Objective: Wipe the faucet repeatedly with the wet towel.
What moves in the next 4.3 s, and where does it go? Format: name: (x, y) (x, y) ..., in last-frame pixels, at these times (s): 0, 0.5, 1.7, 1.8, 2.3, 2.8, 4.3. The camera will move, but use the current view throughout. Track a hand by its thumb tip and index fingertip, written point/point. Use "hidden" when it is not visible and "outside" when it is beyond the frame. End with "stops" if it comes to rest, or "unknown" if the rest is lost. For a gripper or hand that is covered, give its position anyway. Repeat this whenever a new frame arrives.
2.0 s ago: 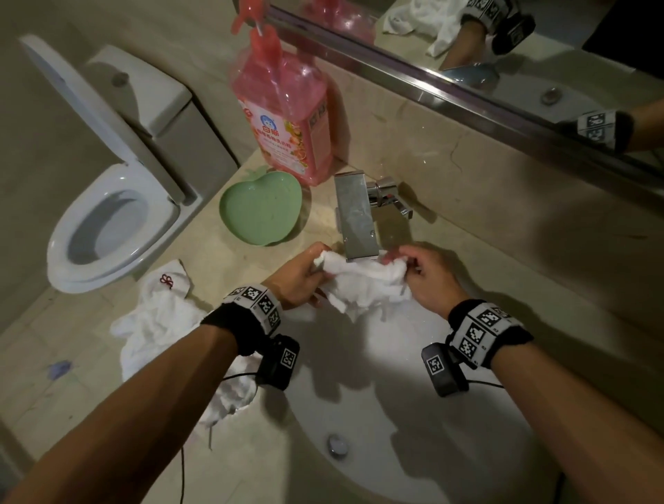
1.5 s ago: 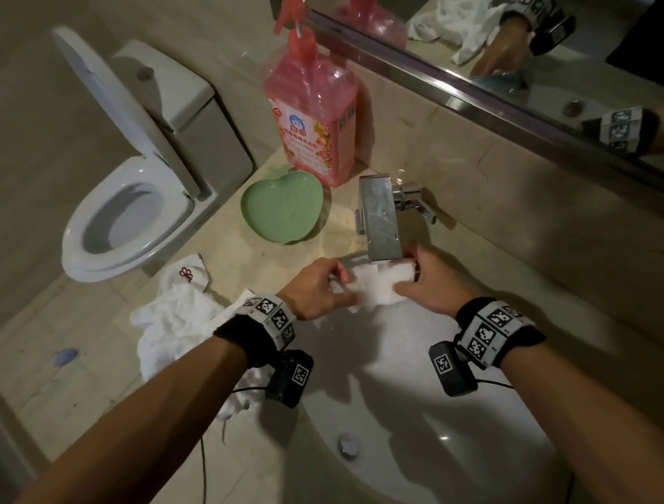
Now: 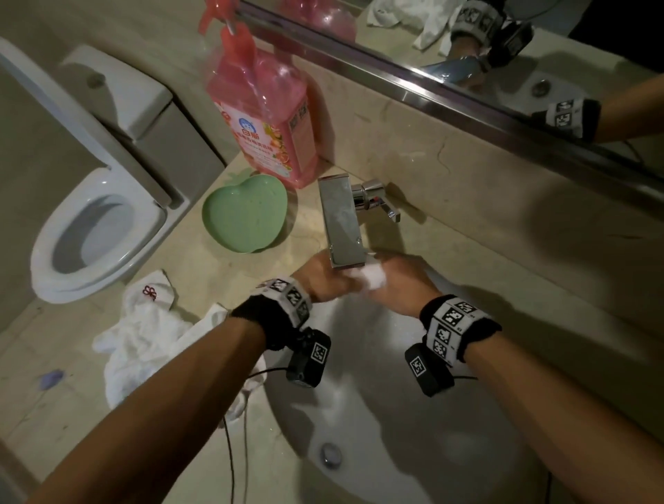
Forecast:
wet white towel: (371, 274) (337, 279) (363, 274) (349, 292) (364, 281) (362, 288) (359, 280)
left hand: (368, 286)/(367, 266) (322, 288)/(322, 263) (347, 285)/(360, 282) (337, 291)/(341, 273) (353, 285)/(358, 266) (358, 276)/(356, 283) (341, 284)/(347, 269)
right hand: (355, 284)/(357, 268) (338, 301)/(340, 261) (339, 285)/(351, 255) (351, 275)/(353, 261) (361, 290)/(367, 255) (354, 305)/(355, 289) (347, 297)/(358, 264)

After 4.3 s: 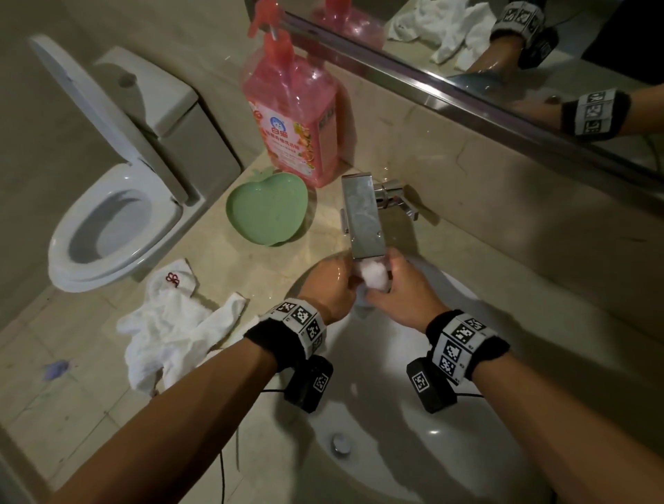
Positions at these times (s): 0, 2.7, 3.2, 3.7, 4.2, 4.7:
wet white towel: (373, 275) (378, 278) (372, 279) (376, 289) (355, 277) (366, 286)
right hand: (362, 291)/(373, 260) (369, 294)/(372, 287) (360, 293)/(371, 261) (380, 269)/(375, 256) (368, 281)/(365, 280) (392, 281)/(385, 256)

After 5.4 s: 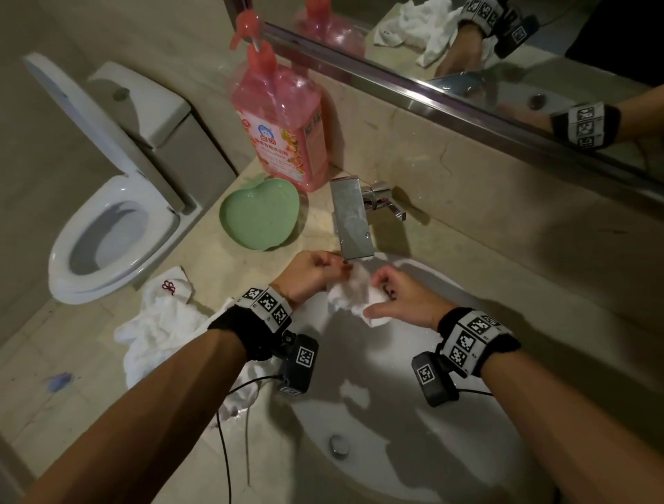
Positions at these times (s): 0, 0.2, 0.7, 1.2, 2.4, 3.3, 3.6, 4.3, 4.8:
wet white towel: (357, 293) (347, 282) (374, 273) (362, 277) (368, 277) (359, 350) (358, 354) (379, 339) (360, 337)
left hand: (346, 273)/(350, 273) (338, 288)/(338, 264) (371, 292)/(370, 268) (352, 292)/(352, 247) (340, 303)/(339, 264) (327, 341)/(331, 333) (339, 363)/(337, 349) (345, 332)/(342, 298) (340, 348)/(345, 328)
right hand: (364, 316)/(368, 286) (352, 306)/(357, 284) (379, 284)/(373, 252) (364, 299)/(362, 273) (370, 292)/(392, 227) (359, 378)/(362, 341) (370, 361)/(369, 339) (362, 374)/(362, 344) (364, 360)/(371, 335)

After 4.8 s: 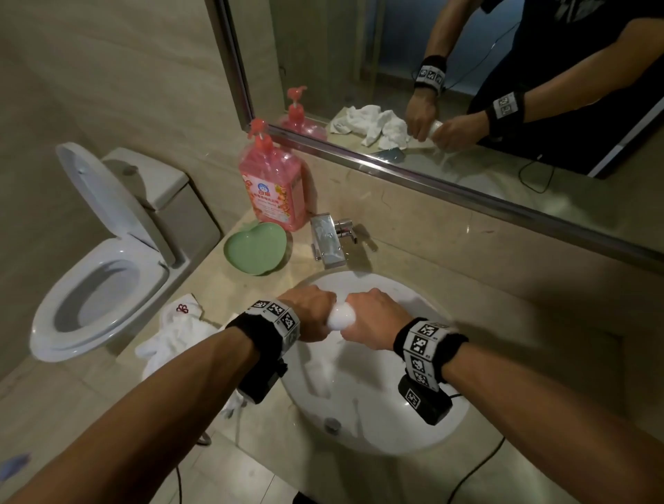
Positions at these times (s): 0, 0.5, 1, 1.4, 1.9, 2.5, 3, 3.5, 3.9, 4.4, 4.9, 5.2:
wet white towel: (340, 315) (346, 317) (358, 299) (355, 313) (352, 315) (356, 309) (353, 335) (362, 299) (367, 326) (361, 355) (381, 349) (393, 362)
left hand: (327, 323)/(329, 312) (331, 336)/(332, 313) (335, 292)/(337, 277) (337, 313)/(341, 304) (336, 326)/(339, 312) (338, 307)/(343, 290) (338, 340)/(341, 339) (354, 296)/(342, 272) (354, 312)/(348, 279) (367, 334)/(363, 316) (370, 349)/(370, 325) (380, 302)/(372, 332)
right hand: (345, 329)/(348, 314) (343, 333)/(343, 310) (342, 328)/(349, 313) (348, 329)/(358, 313) (344, 333)/(352, 309) (342, 343)/(356, 330) (353, 344)/(362, 325) (355, 326)/(362, 309) (356, 320)/(365, 300) (369, 350)/(378, 308) (398, 331)/(402, 324) (418, 336)/(433, 321)

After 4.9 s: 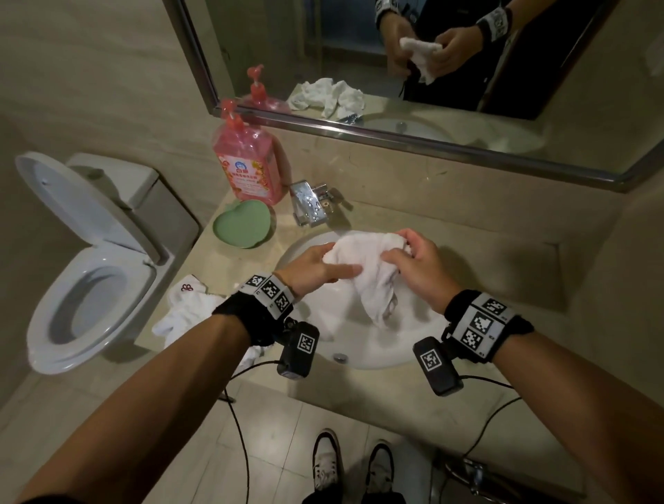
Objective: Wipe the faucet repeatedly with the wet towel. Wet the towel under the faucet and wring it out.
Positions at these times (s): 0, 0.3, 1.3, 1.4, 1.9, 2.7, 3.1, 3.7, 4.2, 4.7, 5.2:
wet white towel: (370, 268) (382, 275) (475, 359) (475, 368) (458, 365) stops
white towel with red logo: (247, 357) (247, 357) (247, 357) (247, 357) (247, 357) (247, 322) (236, 270) (241, 238) (241, 248) (235, 222) (250, 227)
left hand: (362, 269)/(359, 256) (364, 233)/(361, 260) (444, 347)/(447, 326) (447, 359)/(444, 338) (411, 338)/(403, 332) (253, 313)/(247, 316) (236, 252)/(242, 269) (245, 245)/(241, 246) (242, 236)/(243, 261) (224, 201)/(242, 228) (247, 213)/(253, 201)
right hand: (382, 253)/(384, 248) (397, 251)/(407, 242) (496, 367)/(501, 340) (496, 377)/(497, 352) (476, 344)/(476, 343) (253, 335)/(257, 311) (232, 254)/(235, 250) (248, 221)/(248, 216) (247, 230)/(247, 226) (246, 228)/(250, 216) (270, 250)/(278, 256)

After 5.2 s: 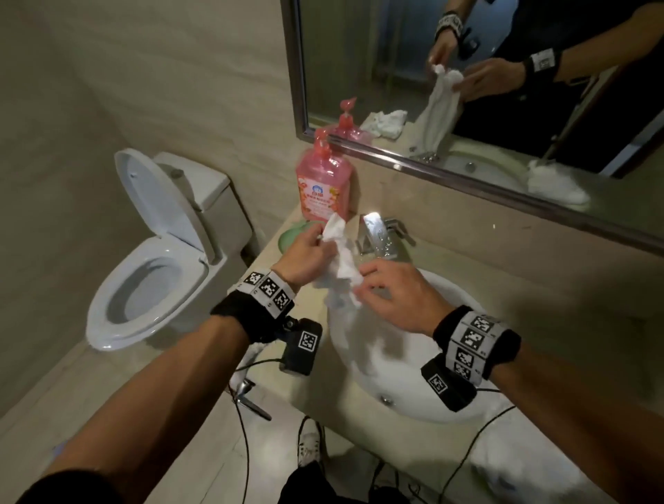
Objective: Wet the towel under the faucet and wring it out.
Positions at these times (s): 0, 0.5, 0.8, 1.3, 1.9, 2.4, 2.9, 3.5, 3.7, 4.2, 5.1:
white towel with red logo: (340, 262) (365, 288) (351, 284) (357, 272) (373, 289) (369, 262) (368, 277) (356, 268) (361, 281) (379, 275) (369, 305)
left hand: (332, 245)/(339, 233) (344, 184)/(361, 187) (352, 170)/(342, 189) (335, 133)/(347, 166) (396, 197)/(388, 189) (356, 167)/(368, 198) (370, 167)/(388, 184) (342, 192)/(333, 216) (364, 177)/(376, 196) (373, 271)/(358, 251) (374, 204)/(383, 234)
right hand: (355, 288)/(357, 292) (377, 223)/(383, 235) (370, 209)/(365, 214) (349, 166)/(339, 187) (391, 144)/(391, 196) (397, 189)/(401, 205) (373, 154)/(364, 203) (387, 213)/(403, 229) (360, 179)/(351, 206) (380, 190)/(389, 222) (378, 197)/(366, 229)

